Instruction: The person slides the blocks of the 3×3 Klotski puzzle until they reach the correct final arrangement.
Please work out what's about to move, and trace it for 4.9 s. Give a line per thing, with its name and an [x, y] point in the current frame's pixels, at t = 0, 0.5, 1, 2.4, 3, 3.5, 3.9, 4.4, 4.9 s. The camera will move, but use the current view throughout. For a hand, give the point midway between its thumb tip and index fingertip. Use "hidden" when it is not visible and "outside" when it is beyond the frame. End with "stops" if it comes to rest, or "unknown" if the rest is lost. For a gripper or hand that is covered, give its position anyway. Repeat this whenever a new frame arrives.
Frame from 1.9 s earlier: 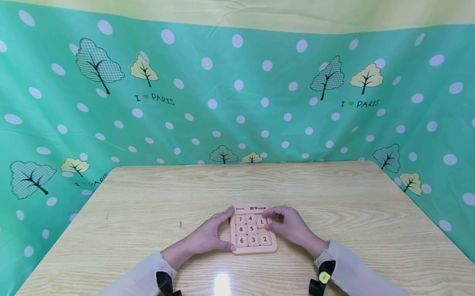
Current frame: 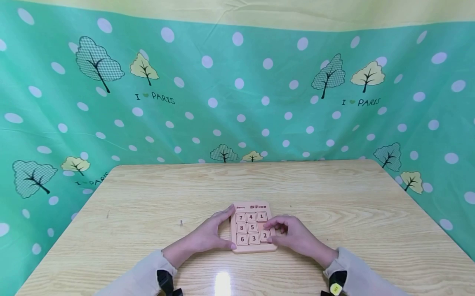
number 3 tile: [254, 238] [254, 238] [254, 238] [261, 238] [265, 238] stops
right hand: [263, 236] [262, 228] [254, 233] [251, 241] [256, 241] [247, 240] [239, 242] [235, 242] [235, 243]

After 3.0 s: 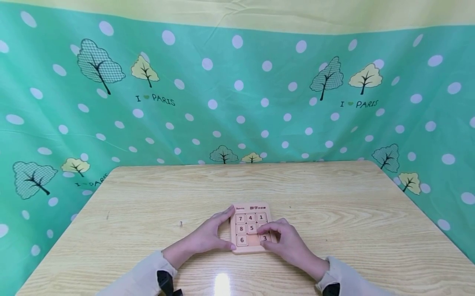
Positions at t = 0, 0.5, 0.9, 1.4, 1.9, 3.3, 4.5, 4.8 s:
number 6 tile: [242, 240] [242, 240] [242, 240] [242, 240] [243, 240] [253, 240] stops
right hand: [256, 241] [246, 240] [239, 242] [234, 242] [235, 243] [245, 236] stops

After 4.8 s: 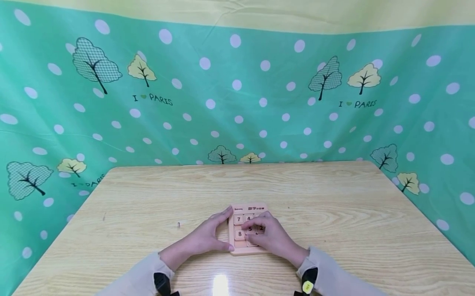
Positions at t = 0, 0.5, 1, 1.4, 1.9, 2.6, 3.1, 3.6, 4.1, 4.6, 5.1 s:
number 7 tile: [238, 220] [238, 220] [238, 220] [238, 220] [238, 220] [239, 219] [239, 224] [240, 229] stops
right hand: [241, 236] [241, 240] [241, 242] [240, 236] [243, 223] [239, 220] [239, 226] [240, 232] [246, 226] [252, 219] [248, 219]

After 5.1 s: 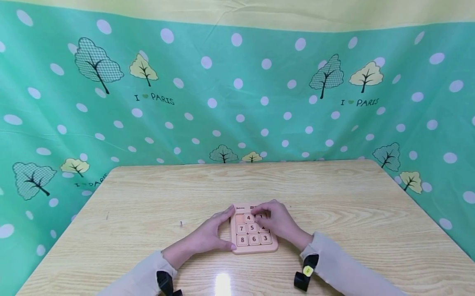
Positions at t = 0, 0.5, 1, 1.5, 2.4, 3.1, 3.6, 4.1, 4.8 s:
number 1 tile: [261, 217] [261, 217] [261, 217] [261, 217] [261, 217] [251, 218] stops
right hand: [251, 218] [244, 219] [243, 220] [256, 217] [262, 218] [253, 219] [256, 221] [262, 227] [262, 222]

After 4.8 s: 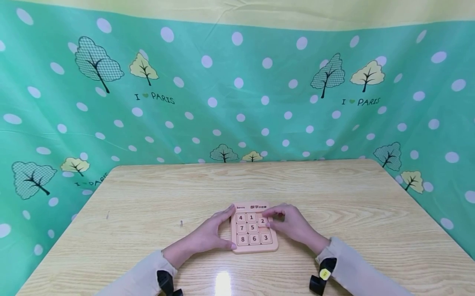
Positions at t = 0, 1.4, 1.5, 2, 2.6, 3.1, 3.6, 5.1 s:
number 3 tile: [266, 238] [266, 238] [266, 238] [266, 238] [266, 238] [264, 230] [263, 226] hidden
right hand: [262, 222] [259, 223] [259, 226] [264, 233] [265, 239] [262, 232] [261, 228] [245, 242]

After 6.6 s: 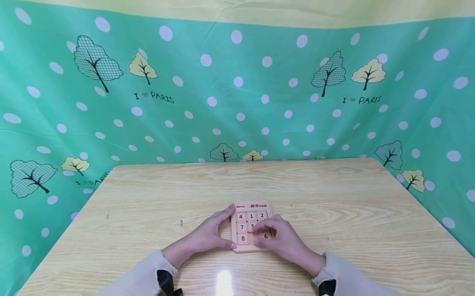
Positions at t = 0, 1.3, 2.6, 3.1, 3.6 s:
number 8 tile: [243, 238] [243, 238] [255, 237] stops
right hand: [250, 239] [235, 242] [246, 241] [245, 231] [245, 229]

